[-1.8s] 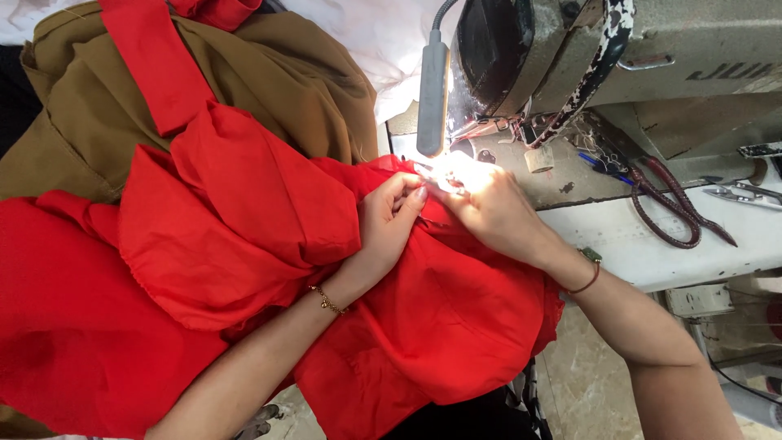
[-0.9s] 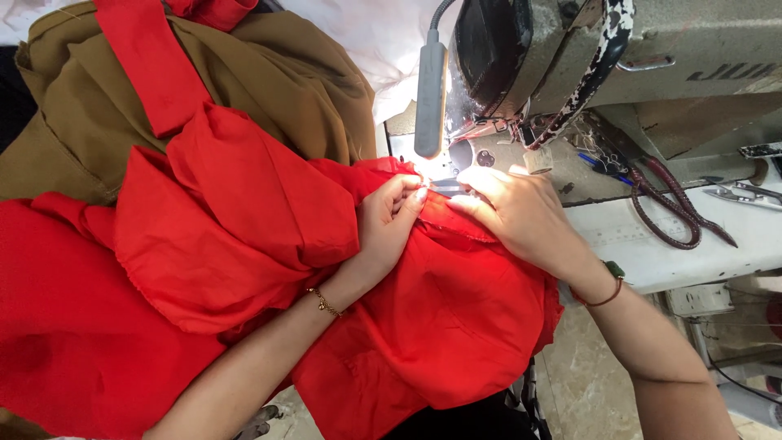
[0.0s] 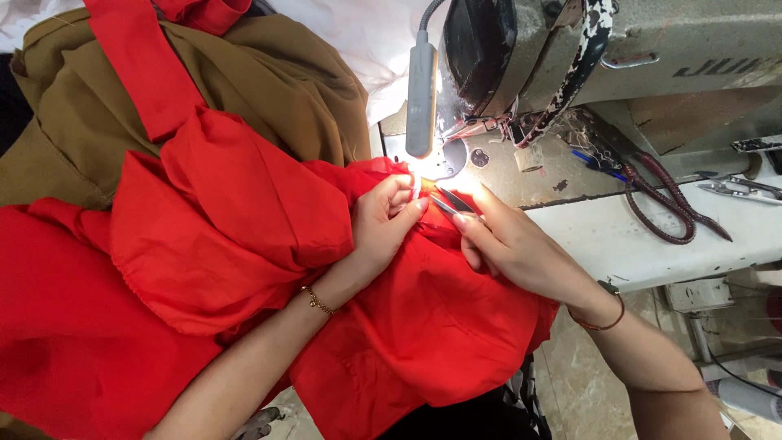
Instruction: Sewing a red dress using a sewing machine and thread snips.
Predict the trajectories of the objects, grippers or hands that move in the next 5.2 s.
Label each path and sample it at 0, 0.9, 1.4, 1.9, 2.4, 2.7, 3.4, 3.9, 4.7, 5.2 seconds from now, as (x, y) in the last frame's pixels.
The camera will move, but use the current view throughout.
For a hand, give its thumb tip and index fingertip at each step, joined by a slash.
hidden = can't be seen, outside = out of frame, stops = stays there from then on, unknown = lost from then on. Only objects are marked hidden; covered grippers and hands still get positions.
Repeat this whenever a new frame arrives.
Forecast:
metal thread snips: (459, 208) (454, 188) (483, 219) (467, 220) (467, 217) (472, 210) (440, 207) (482, 201) (493, 214) (464, 216)
left hand: (424, 201)/(427, 189) (426, 202)/(427, 190) (436, 211)/(409, 213) (432, 212)/(425, 218) (433, 212)/(426, 216) (433, 211)/(429, 213) (431, 214)/(424, 216) (433, 211)/(415, 218) (427, 205)/(424, 206) (426, 207)/(421, 204)
right hand: (461, 217)/(459, 221) (440, 193)/(451, 184) (482, 224)/(466, 204) (462, 226)/(470, 226) (468, 222)/(479, 229) (470, 217)/(485, 225) (446, 212)/(456, 207) (477, 205)/(487, 201) (478, 219)/(495, 214) (463, 227)/(473, 230)

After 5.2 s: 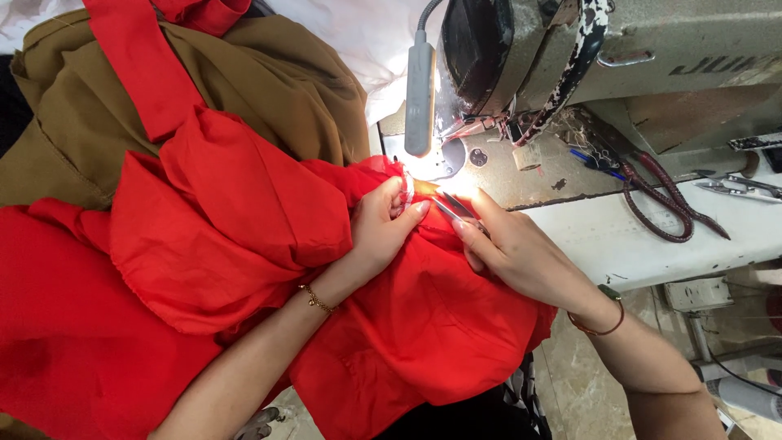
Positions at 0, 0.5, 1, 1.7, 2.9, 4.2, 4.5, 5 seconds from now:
metal thread snips: (462, 213) (460, 212) (461, 209) (461, 210) (458, 212) (461, 206) (476, 198) (448, 186)
right hand: (461, 223)/(471, 227) (459, 221)/(472, 227) (458, 220)/(461, 220) (457, 219)/(466, 225) (456, 220)/(455, 222) (460, 216)/(466, 228) (471, 206)/(472, 214) (448, 195)/(461, 189)

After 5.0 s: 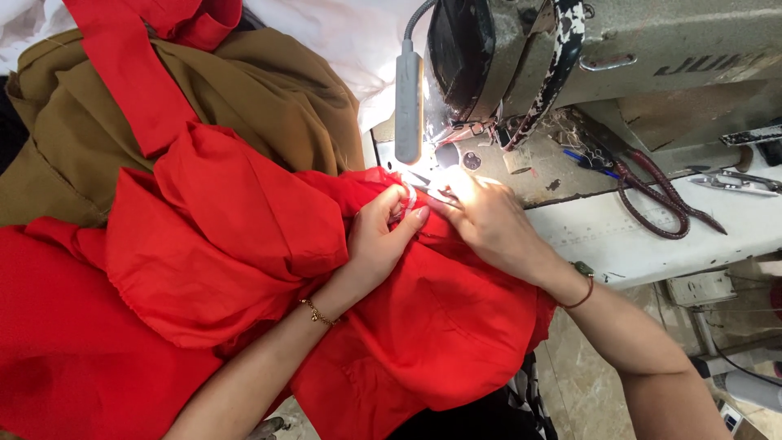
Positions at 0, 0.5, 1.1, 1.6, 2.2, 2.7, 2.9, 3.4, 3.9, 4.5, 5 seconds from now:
metal thread snips: (437, 192) (464, 197) (455, 201) (473, 197) (469, 211) (448, 226) (449, 212) (453, 203) (445, 213) (448, 205) (459, 207)
left hand: (424, 211)/(409, 216) (418, 205)/(404, 220) (417, 204)/(409, 217) (423, 209)/(422, 209) (414, 201)/(418, 194) (414, 202)/(413, 197) (415, 203)/(414, 199) (415, 202)/(415, 201) stops
right hand: (438, 201)/(451, 195) (466, 215)/(485, 202) (460, 211)/(465, 197) (460, 205)/(468, 195) (441, 215)/(468, 201) (447, 231)/(442, 213) (443, 223)/(433, 193) (451, 212)/(447, 186) (446, 226)/(456, 216) (449, 217)/(447, 204) (445, 217)/(449, 201)

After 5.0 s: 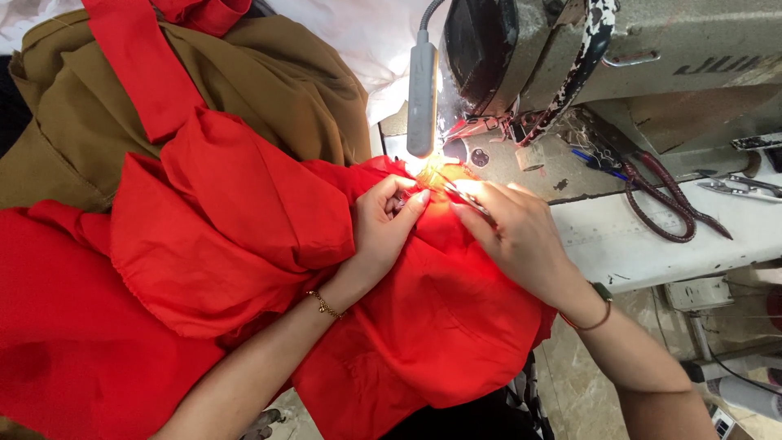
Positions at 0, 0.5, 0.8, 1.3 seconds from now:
metal thread snips: (472, 202) (457, 198) (472, 194) (490, 202)
right hand: (457, 211)/(462, 195) (446, 203)/(453, 188) (465, 203)/(469, 197) (457, 219)/(482, 201)

